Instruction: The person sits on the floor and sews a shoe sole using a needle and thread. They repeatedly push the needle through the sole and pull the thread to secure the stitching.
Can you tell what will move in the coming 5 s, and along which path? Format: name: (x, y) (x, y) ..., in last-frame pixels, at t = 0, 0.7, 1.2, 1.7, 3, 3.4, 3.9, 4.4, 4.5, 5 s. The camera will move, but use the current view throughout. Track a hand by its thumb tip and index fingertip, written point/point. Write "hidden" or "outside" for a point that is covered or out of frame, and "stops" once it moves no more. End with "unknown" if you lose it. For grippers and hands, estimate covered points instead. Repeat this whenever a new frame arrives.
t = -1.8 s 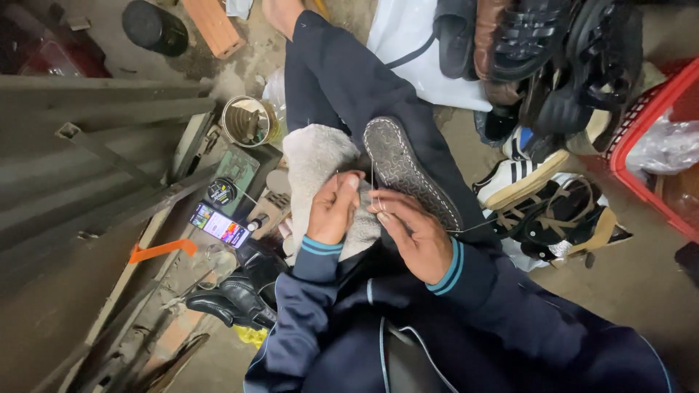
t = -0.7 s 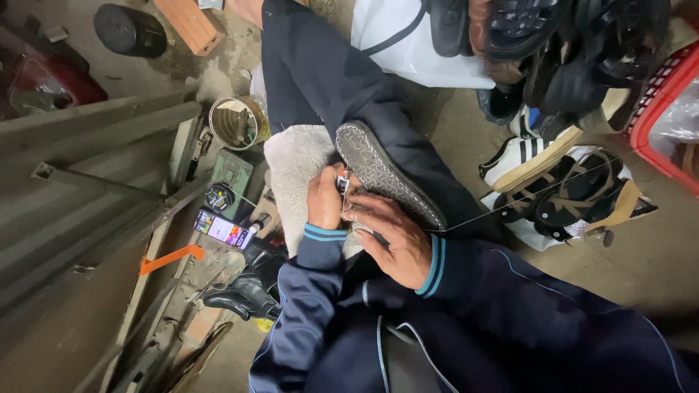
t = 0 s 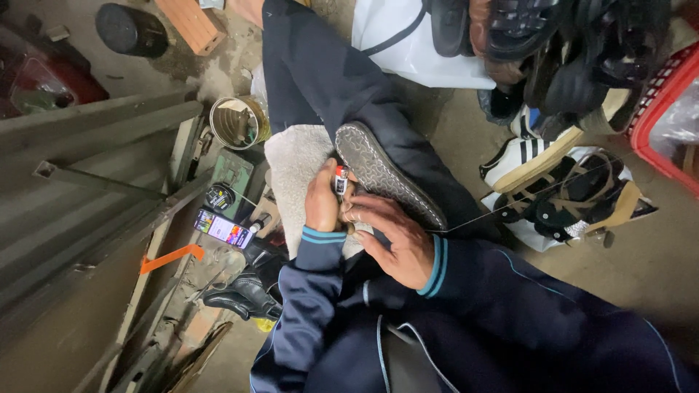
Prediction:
gray stitched shoe sole: (386, 178) (381, 182) (393, 180) (401, 247) (467, 335) (482, 307) (481, 266) (490, 262) (488, 260) (473, 276)
small lighter: (341, 181) (238, 173) (237, 167) (236, 179) stops
stitching awl needle: hidden hidden hidden hidden outside (436, 384) (434, 286) (439, 256) (439, 255) (409, 251)
white sewing thread: (347, 207) (377, 209) (421, 201) hidden hidden (672, 356) (666, 275) (671, 237) (669, 230) (635, 240)
left hand: (328, 165)/(351, 178) (246, 173)/(238, 175) (242, 172)/(222, 167) (265, 272)/(262, 243) outside outside/(423, 387) (410, 314)/(427, 291) (407, 287)/(430, 263) (407, 285)/(432, 263) (374, 280)/(399, 256)
right hand: (355, 233)/(345, 214) (386, 235)/(400, 196) (407, 228)/(412, 194) (461, 276)/(444, 259) outside/(533, 376) (566, 368)/(550, 332) (551, 298)/(539, 274) (556, 306)/(544, 265) (555, 301)/(546, 259) (509, 354)/(507, 282)

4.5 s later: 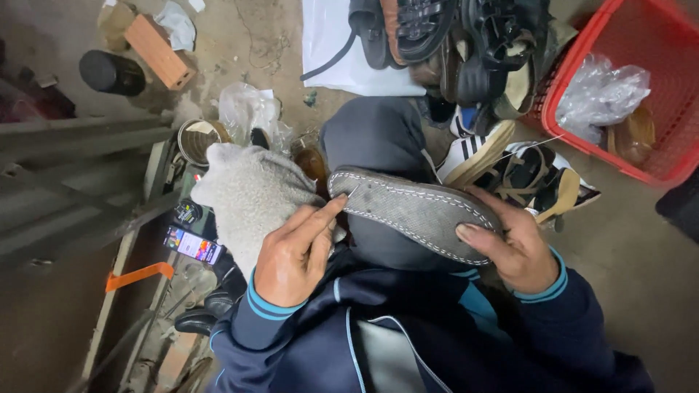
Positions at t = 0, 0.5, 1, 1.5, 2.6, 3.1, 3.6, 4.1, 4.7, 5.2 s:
gray stitched shoe sole: (415, 215) (399, 225) (317, 252) (312, 247) (308, 261) (308, 261) (308, 261) (320, 251) (311, 257) (316, 257)
stitching awl needle: (351, 193) (327, 196) (307, 196) (287, 197) hidden (281, 224) (263, 213) (288, 200) (275, 209) (244, 232)
white sewing thread: (530, 147) (490, 148) (405, 214) (401, 218) (354, 161) (292, 233) (307, 174) (312, 197) (311, 199) (333, 203)
left hand: (326, 224)/(346, 200) (300, 226)/(319, 201) (279, 212)/(295, 192) (273, 212)/(286, 196) (260, 228)/(275, 215) (263, 222)/(273, 230) (257, 224)/(255, 219) (286, 201)/(288, 202) (283, 215)/(255, 233) (255, 237)/(248, 231)
right hand: (460, 229)/(450, 195) (418, 273)/(412, 211) (344, 300)/(323, 236) (325, 301)/(319, 232) (366, 179)/(368, 148) (308, 236)/(295, 238) (323, 189)/(312, 179) (325, 205)/(304, 185) (323, 205)/(298, 179) (368, 218)/(368, 220)

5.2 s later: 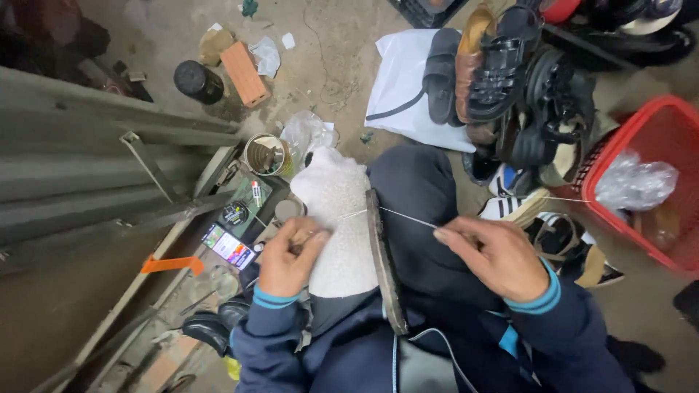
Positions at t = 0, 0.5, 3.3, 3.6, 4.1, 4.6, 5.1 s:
gray stitched shoe sole: (384, 262) (387, 253) (375, 242) (375, 242) (375, 242) (396, 232) (444, 215)
stitching awl needle: (313, 230) (340, 222) hidden (350, 216) (338, 229) (245, 263) (277, 242)
white sewing thread: (406, 217) (356, 212) (417, 183) (396, 184) (387, 203) (318, 224) (354, 202)
left hand: (323, 237)/(317, 230) (347, 223)/(342, 243) (309, 241)/(307, 231) (345, 210)/(341, 213) (337, 222)/(333, 227) (241, 277)/(239, 275) (270, 264)/(272, 248)
right hand: (443, 234)/(438, 237) (372, 307)/(390, 229) unknown

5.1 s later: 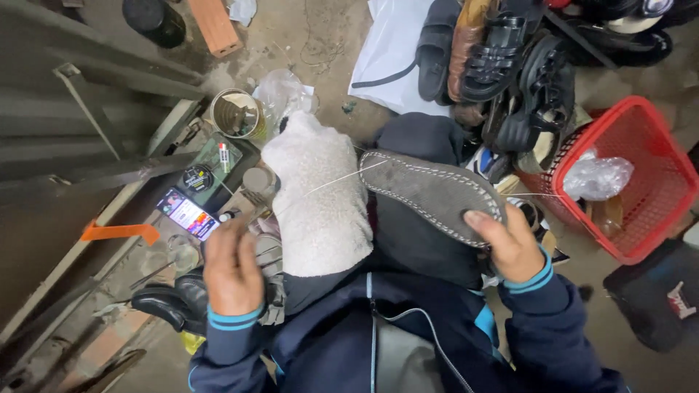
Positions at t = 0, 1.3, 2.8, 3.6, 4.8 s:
gray stitched shoe sole: (433, 198) (443, 205) (438, 212) (381, 240) (355, 233)
stitching awl needle: (256, 216) (398, 176) (390, 179) hidden hidden
white sewing thread: (344, 178) (367, 174) (377, 175) (431, 185) hidden
left hand: (247, 240)/(249, 222) (376, 199)/(390, 185) (363, 195)/(384, 185) (352, 194)/(364, 185) (327, 189)/(330, 178)
right hand: (474, 222)/(466, 203) (481, 218)/(466, 205) (464, 247)/(455, 195) (462, 186)/(477, 175) (392, 194)/(384, 151)

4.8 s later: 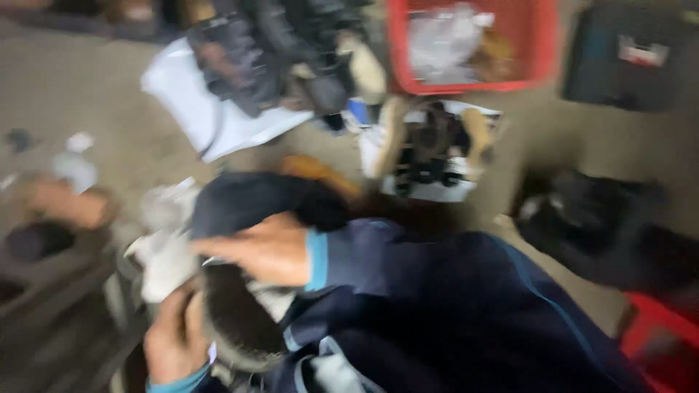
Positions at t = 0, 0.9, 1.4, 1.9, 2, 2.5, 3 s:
gray stitched shoe sole: (240, 317) (192, 349) (220, 303) (242, 278) (243, 276) (253, 265) (247, 267)
stitching awl needle: hidden (195, 312) (205, 322) (233, 271) (233, 280) (205, 276) (237, 311)
white sewing thread: hidden (221, 289) (209, 282) (215, 264) (217, 268) (201, 265) (223, 277)
left hand: (197, 299)/(198, 285) (196, 315)/(211, 333) (203, 333)/(205, 333) (229, 284)/(225, 280) (232, 289)/(229, 284) (198, 289)/(189, 280) (252, 336)/(248, 335)
right hand: (247, 258)/(193, 247) (239, 354)/(255, 335) (254, 309)/(233, 255) (266, 280)/(258, 242) (267, 278)/(258, 240) (285, 269)/(276, 235) (277, 273)/(272, 240)

